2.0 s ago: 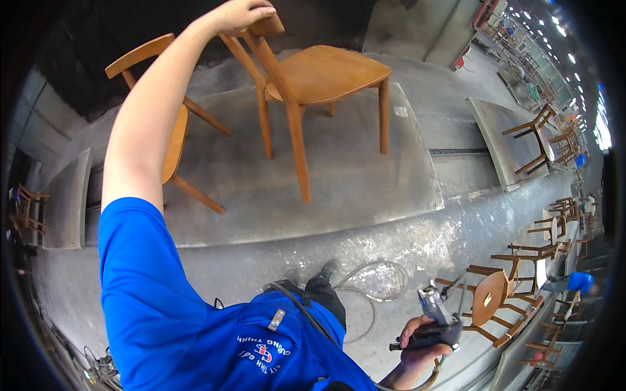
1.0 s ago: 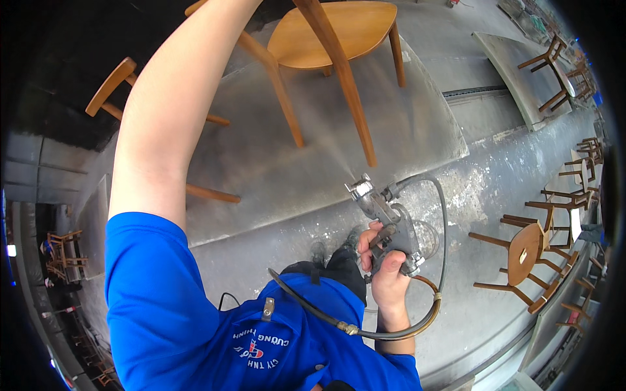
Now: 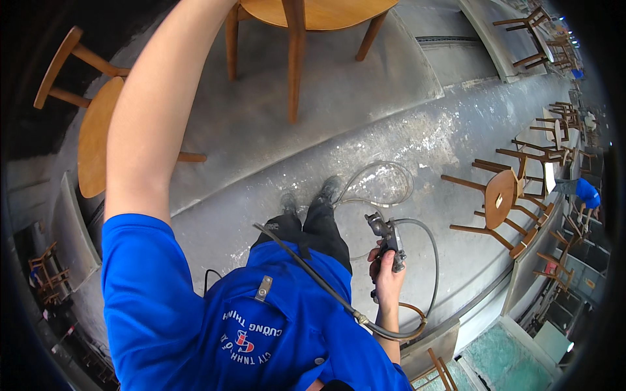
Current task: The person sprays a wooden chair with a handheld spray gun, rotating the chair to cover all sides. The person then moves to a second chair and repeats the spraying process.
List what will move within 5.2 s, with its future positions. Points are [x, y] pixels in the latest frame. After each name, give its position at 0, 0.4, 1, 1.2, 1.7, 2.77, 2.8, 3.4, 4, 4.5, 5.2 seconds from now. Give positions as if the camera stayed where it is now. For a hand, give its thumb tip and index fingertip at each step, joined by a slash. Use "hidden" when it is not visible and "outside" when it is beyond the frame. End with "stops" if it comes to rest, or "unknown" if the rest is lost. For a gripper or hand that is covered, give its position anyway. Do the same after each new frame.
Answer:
wooden chair: [303, 15] outside outside outside outside [394, 82] [394, 82] [397, 81] [405, 80] [413, 80] [415, 76]
metal spray gun: [388, 244] [462, 270] [515, 213] [518, 204] [546, 184] [571, 205] [569, 204] [574, 211] [572, 211] [572, 208] [580, 210]
dark spray gun hose: [362, 320] [417, 335] [486, 290] [488, 280] [502, 261] [548, 262] [547, 262] [550, 255] [552, 253] [555, 253] [562, 254]
right hand: [389, 248]/[378, 243] [477, 297]/[445, 262] [525, 233]/[499, 210] [529, 221]/[505, 200] [560, 201]/[533, 183] [576, 215]/[564, 207] [573, 214]/[561, 208] [579, 225]/[566, 215] [578, 223]/[565, 215] [579, 220]/[567, 209] [586, 224]/[573, 212]

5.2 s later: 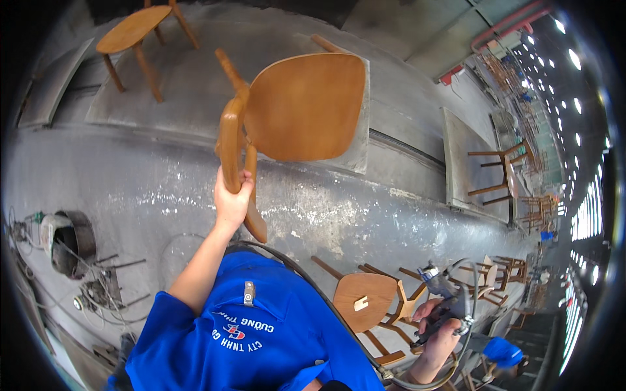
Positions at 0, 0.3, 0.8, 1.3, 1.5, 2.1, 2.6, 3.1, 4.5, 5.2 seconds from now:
wooden chair: [291, 112] [299, 109] [313, 110] [317, 60] [285, 41] [283, 16] [305, 14] [300, 50] [311, 97] [341, 41]
metal spray gun: [448, 301] [467, 297] [445, 306] [430, 295] [421, 262] [402, 186] [400, 191] [470, 166] [453, 313] [422, 215]
dark spray gun hose: [377, 367] [383, 363] [379, 363] [359, 346] [331, 290] [315, 253] [305, 256] [341, 254] [332, 372] [330, 264]
left hand: [248, 179]/[240, 167] [251, 181]/[244, 171] [256, 168]/[248, 159] [280, 19]/[275, 21] outside outside [319, 15]/[302, 7] [265, 130]/[282, 105] [260, 209]/[285, 187] [314, 33]/[321, 30]
right hand: [458, 325]/[431, 305] [466, 326]/[451, 295] [453, 314]/[434, 304] [442, 301]/[423, 298] [435, 268]/[416, 265] [419, 190]/[394, 193] [418, 196]/[393, 196] [484, 183]/[450, 177] [452, 343]/[436, 309] [431, 220]/[410, 215]

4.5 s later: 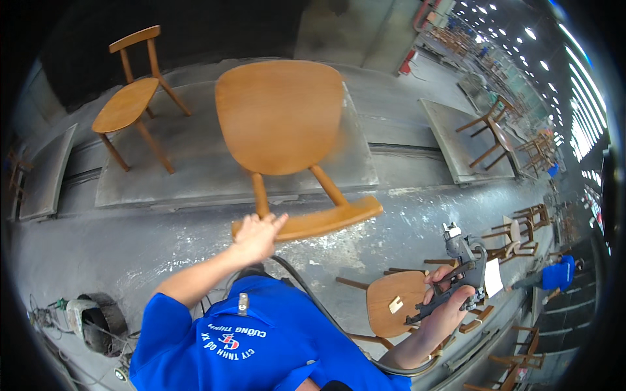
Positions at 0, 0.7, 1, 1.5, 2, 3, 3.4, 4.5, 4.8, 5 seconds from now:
wooden chair: [281, 132] [289, 75] [270, 64] [269, 58] [275, 55] [268, 41] [270, 39] [273, 44] [276, 48] [278, 49]
metal spray gun: [463, 266] [405, 195] [391, 136] [395, 107] [410, 91] [260, 53] [279, 52] [338, 146] [319, 135] [308, 104]
dark spray gun hose: [367, 359] [333, 261] [317, 197] [322, 138] [361, 131] [254, 93] [255, 99] [269, 181] [267, 163] [269, 124]
left hand: [267, 241]/[283, 216] [263, 77]/[269, 72] [258, 20]/[254, 18] [247, 1]/outside [249, 11]/[238, 1] [262, 115]/[251, 114] [262, 114]/[251, 113] [265, 119]/[254, 117] [268, 127]/[258, 125] [269, 134]/[260, 134]
right hand: [471, 293]/[447, 270] [412, 195]/[395, 199] [398, 137]/[385, 146] [406, 112]/[382, 120] [419, 96]/[400, 103] [250, 66]/[264, 51] [267, 61]/[282, 50] [323, 147]/[340, 149] [301, 139]/[327, 138] [280, 116]/[315, 100]

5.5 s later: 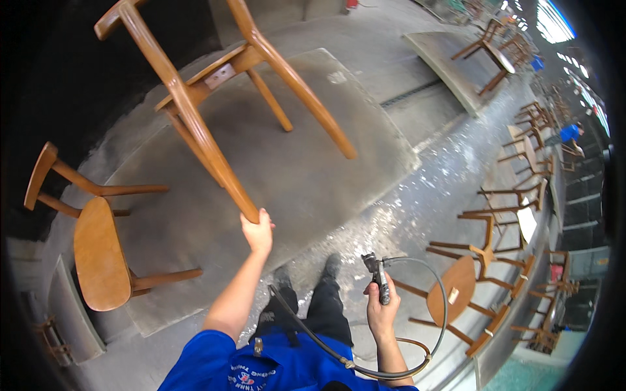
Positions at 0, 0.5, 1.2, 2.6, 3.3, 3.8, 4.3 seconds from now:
wooden chair: [210, 78] [224, 85] [277, 74] [296, 104] [336, 106] stops
metal spray gun: [379, 276] [314, 199] [411, 153] [372, 238] [405, 303] [484, 334] [461, 276]
dark spray gun hose: [348, 364] [314, 288] [420, 214] [371, 300] [386, 378] [407, 388] [447, 353]
left hand: [262, 209]/[256, 210] [264, 212]/[254, 208] [262, 231]/[254, 234] [305, 224]/[296, 223] [299, 303]/[313, 299] [306, 334]/[308, 339] [361, 300]/[361, 310]
right hand: [367, 283]/[378, 270] [305, 212]/[318, 194] [424, 150]/[404, 159] [368, 242]/[367, 237] [409, 310]/[400, 302] [494, 352]/[470, 332] [467, 269]/[453, 279]

